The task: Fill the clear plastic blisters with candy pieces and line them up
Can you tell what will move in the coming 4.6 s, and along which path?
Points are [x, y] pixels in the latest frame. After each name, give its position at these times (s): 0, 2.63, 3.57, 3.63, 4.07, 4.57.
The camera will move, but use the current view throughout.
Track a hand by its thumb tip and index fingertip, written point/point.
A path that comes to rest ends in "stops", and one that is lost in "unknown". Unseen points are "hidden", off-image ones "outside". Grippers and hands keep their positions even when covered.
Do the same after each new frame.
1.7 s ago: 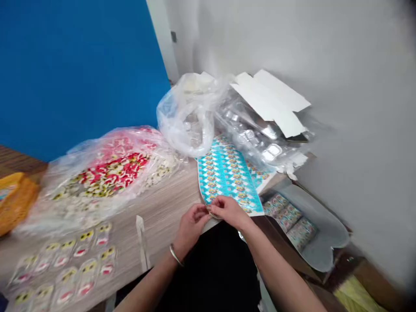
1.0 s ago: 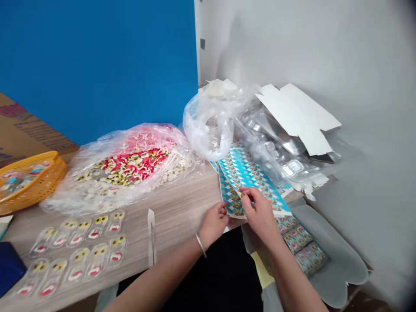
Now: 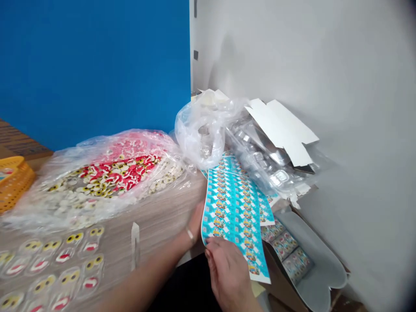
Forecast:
turquoise sticker sheet: [234, 221] [204, 225] [212, 221] [212, 220] [211, 219] [212, 217]
right hand: [212, 255]/[203, 248] [273, 241]/[273, 230] [191, 244]/[189, 233] [192, 240]/[189, 231] [181, 257]/[176, 256] [185, 261]/[178, 263]

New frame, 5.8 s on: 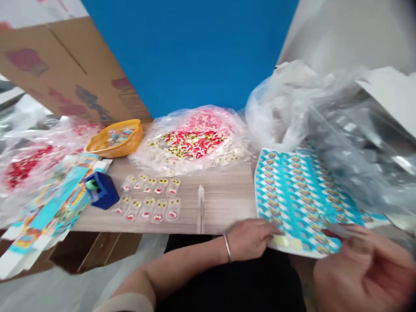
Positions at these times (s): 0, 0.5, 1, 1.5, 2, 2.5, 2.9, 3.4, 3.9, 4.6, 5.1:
clear blister with candy face: [173, 210] [171, 208] [196, 213] [215, 204] [215, 204] [215, 204] [215, 205] [198, 230] [195, 223] [231, 217] [240, 207]
turquoise sticker label: [341, 231] [154, 199] [148, 193] [219, 216] [219, 210] [216, 205] [215, 205] [195, 230] [196, 222] [227, 215] [234, 207]
left hand: [270, 236]/[281, 235] [154, 210]/[155, 210] [147, 201]/[149, 202] [208, 214]/[206, 225] [213, 207]/[209, 217] [209, 200]/[207, 199] [208, 200]/[207, 199] [192, 236]/[190, 239] [196, 222]/[195, 226] [235, 215]/[232, 218] [226, 200]/[223, 203]
right hand: [332, 234]/[325, 229] [174, 224]/[173, 206] [193, 219]/[193, 201] [231, 203]/[226, 198] [223, 209]/[222, 210] [222, 203]/[222, 196] [223, 203]/[220, 196] [205, 226]/[201, 220] [210, 222]/[213, 224] [231, 213]/[233, 217] [240, 209]/[239, 213]

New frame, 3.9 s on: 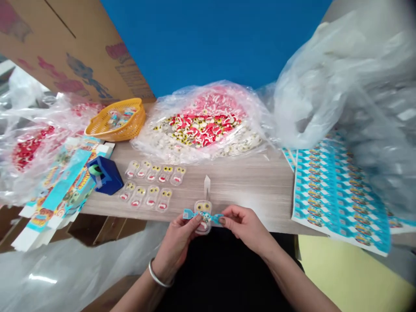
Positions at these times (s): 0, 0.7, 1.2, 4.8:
clear blister with candy face: [202, 218] [243, 217] [254, 206] hidden
turquoise sticker label: [203, 217] [239, 214] [248, 206] hidden
left hand: [204, 218]/[202, 220] [250, 218]/[245, 218] [240, 199]/[235, 200] unknown
right hand: [219, 218]/[221, 219] [244, 213]/[244, 215] [256, 209]/[252, 212] unknown

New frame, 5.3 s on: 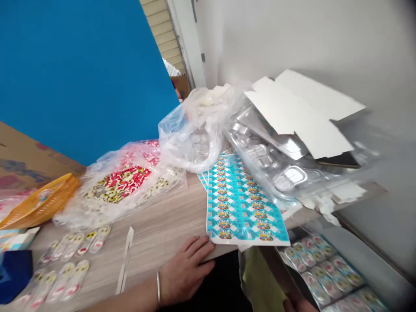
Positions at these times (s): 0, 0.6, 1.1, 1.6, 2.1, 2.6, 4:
turquoise sticker sheet: hidden outside [228, 248] [221, 197] [222, 203] [221, 203] [220, 217]
left hand: [204, 272]/[215, 264] outside [185, 231]/[200, 220] [187, 180]/[195, 186] [176, 231]/[174, 227] [171, 242]/[171, 239] [168, 254]/[174, 259]

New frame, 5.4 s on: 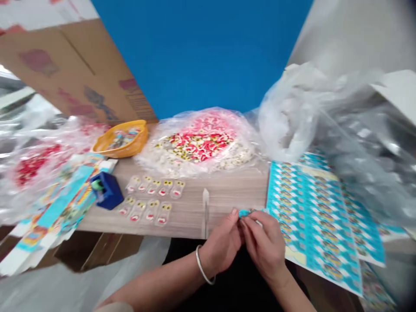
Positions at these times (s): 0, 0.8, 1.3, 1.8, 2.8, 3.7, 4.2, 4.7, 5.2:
clear blister with candy face: [177, 189] [198, 201] [219, 202] [219, 202] [219, 204] [200, 234] [201, 240] [220, 206] [233, 207]
turquoise sticker label: [244, 213] [155, 192] [217, 206] [221, 203] [219, 202] [196, 238] [200, 239] [216, 206] [228, 204]
left hand: [237, 210]/[253, 217] [150, 202]/[155, 206] [209, 207]/[212, 220] [210, 200]/[215, 196] [213, 200]/[213, 202] [197, 233]/[195, 241] [200, 233]/[202, 237] [222, 204]/[219, 202] [232, 203]/[230, 203]
right hand: [246, 225]/[241, 220] [197, 209]/[193, 193] [231, 199]/[228, 191] [226, 204]/[228, 205] [227, 203]/[226, 198] [210, 230]/[205, 224] [208, 233]/[205, 229] [227, 204]/[225, 202] [241, 205]/[242, 214]

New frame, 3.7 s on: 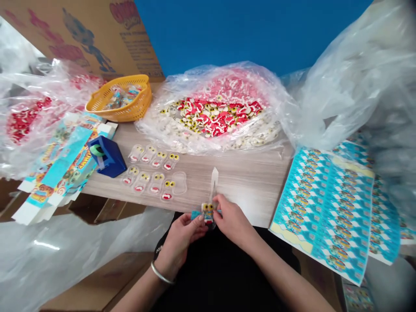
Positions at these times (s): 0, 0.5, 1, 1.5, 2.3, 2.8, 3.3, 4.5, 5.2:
clear blister with candy face: [207, 214] [209, 220] [238, 193] [259, 198] [264, 190] [249, 187] [91, 73] hidden hidden
clear blister with candy face: [168, 190] [168, 190] [168, 190] [168, 190] [168, 190] [168, 190] [168, 190] [218, 193] [239, 189]
turquoise sticker label: [203, 217] [207, 219] [233, 191] [252, 193] [258, 190] [246, 191] [92, 76] hidden hidden
left hand: [206, 214]/[202, 220] [209, 215]/[210, 218] [243, 192]/[235, 187] [260, 194]/[253, 192] [256, 186]/[247, 184] [250, 186]/[246, 187] [93, 62]/[89, 66] [205, 199]/[211, 189] [239, 185]/[240, 180]
right hand: [218, 211]/[212, 204] [216, 214]/[213, 210] [246, 191]/[243, 188] [272, 198]/[266, 206] [267, 189]/[262, 191] [251, 188]/[246, 187] [231, 180]/[228, 178] [216, 202]/[218, 181] [242, 200]/[254, 175]

